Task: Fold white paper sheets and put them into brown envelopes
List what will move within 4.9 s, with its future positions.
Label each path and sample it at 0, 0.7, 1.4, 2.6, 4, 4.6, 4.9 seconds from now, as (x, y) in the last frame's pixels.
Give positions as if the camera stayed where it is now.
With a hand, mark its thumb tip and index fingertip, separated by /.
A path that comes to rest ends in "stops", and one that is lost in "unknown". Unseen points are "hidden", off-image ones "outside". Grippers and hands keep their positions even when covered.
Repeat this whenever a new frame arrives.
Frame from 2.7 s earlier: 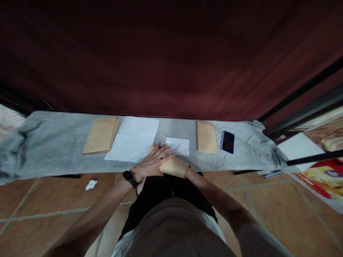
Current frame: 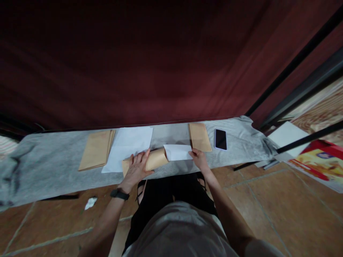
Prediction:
brown envelope: (145, 163) (149, 162) (158, 161) (160, 160) (167, 145) stops
left hand: (152, 169)/(149, 150) (155, 170)/(151, 150) (163, 171)/(160, 149) (164, 170)/(163, 149) (163, 157)/(165, 155) (171, 142)/(170, 135) (173, 138)/(172, 132)
right hand: (189, 153)/(190, 156) (188, 155)/(190, 159) (175, 158)/(174, 163) (177, 157)/(176, 157) (185, 156)/(183, 154) (180, 161)/(175, 159) (179, 160)/(175, 159)

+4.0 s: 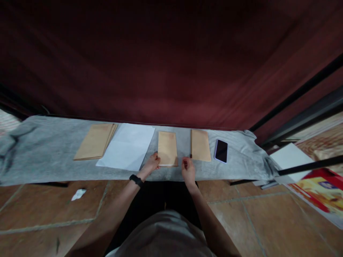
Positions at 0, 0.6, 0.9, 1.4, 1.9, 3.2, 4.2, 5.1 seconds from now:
left hand: (161, 160)/(163, 158) (171, 146)/(172, 139) (174, 142)/(174, 136) (169, 164)/(170, 154) (162, 165)/(166, 160) (158, 165)/(165, 163) (174, 142)/(176, 136) (174, 165)/(176, 156)
right hand: (183, 162)/(182, 160) (177, 166)/(172, 163) (177, 165)/(172, 163) (178, 166)/(173, 163) (177, 166)/(173, 164) (176, 165)/(171, 161) (175, 164)/(170, 160) (177, 163)/(173, 162)

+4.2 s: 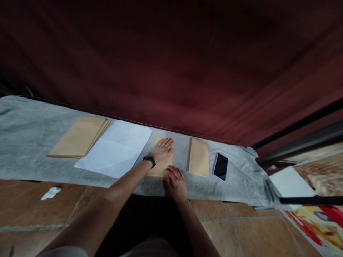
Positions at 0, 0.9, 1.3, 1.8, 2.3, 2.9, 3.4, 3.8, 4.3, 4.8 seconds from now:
left hand: (172, 149)/(175, 143) (167, 178)/(172, 167) (163, 194)/(167, 178) (163, 196)/(168, 180) (164, 196)/(169, 179) (162, 187)/(167, 176) (163, 174)/(166, 162) (165, 156)/(165, 147) (159, 173)/(163, 162) (155, 181)/(159, 173)
right hand: (169, 177)/(164, 171) (172, 176)/(167, 174) (168, 174)/(164, 169) (161, 163)/(159, 155) (164, 153)/(167, 145) (165, 172)/(165, 161) (163, 185)/(163, 172) (163, 185)/(163, 173) (164, 185)/(163, 174) (167, 181)/(164, 175)

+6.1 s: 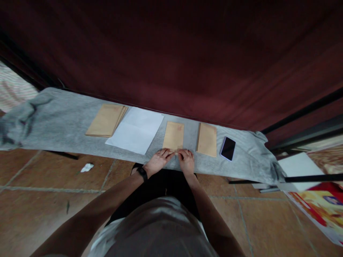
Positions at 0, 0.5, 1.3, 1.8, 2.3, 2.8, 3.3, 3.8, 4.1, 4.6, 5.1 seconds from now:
left hand: (166, 158)/(175, 154) (166, 159)/(176, 155) (163, 160)/(172, 154) (172, 161)/(174, 152) (180, 150)/(182, 142) (184, 138)/(184, 130) (183, 134)/(182, 127) (172, 158)/(176, 150) (171, 162)/(176, 153) (168, 162)/(172, 152) (167, 161)/(168, 150)
right hand: (180, 154)/(177, 153) (180, 154)/(178, 152) (174, 163)/(175, 154) (178, 162)/(178, 154) (177, 162)/(177, 154) (177, 161)/(177, 153) (177, 161)/(177, 152) (177, 161)/(177, 153) (176, 160)/(176, 152) (171, 162)/(172, 152) (178, 161)/(178, 153)

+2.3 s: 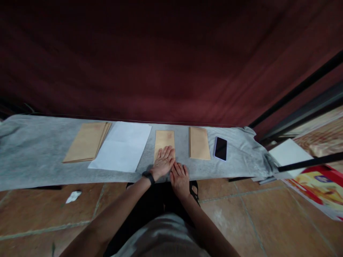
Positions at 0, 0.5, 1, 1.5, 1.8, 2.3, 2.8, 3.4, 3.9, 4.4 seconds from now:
left hand: (173, 160)/(174, 150) (176, 146)/(174, 138) (174, 142)/(172, 135) (165, 171)/(168, 161) (165, 175)/(169, 165) (161, 176)/(164, 164) (161, 175)/(160, 162) (165, 176)/(166, 165) (162, 176)/(162, 165) (163, 176)/(165, 165)
right hand: (171, 173)/(171, 165) (171, 173)/(170, 164) (171, 172)/(170, 163) (171, 173)/(170, 164) (170, 172)/(169, 163) (165, 175)/(165, 165) (172, 173)/(171, 164) (173, 173)/(171, 164) (167, 173)/(167, 164) (167, 174)/(166, 165)

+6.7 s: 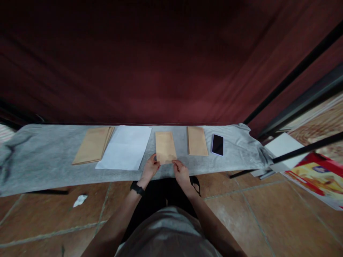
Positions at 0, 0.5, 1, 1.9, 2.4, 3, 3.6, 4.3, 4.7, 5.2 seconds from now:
right hand: (173, 164)/(170, 162) (169, 170)/(169, 161) (169, 170)/(169, 160) (170, 170)/(169, 162) (171, 172)/(169, 162) (169, 172)/(168, 162) (175, 171)/(173, 162) (172, 172)/(169, 163) stops

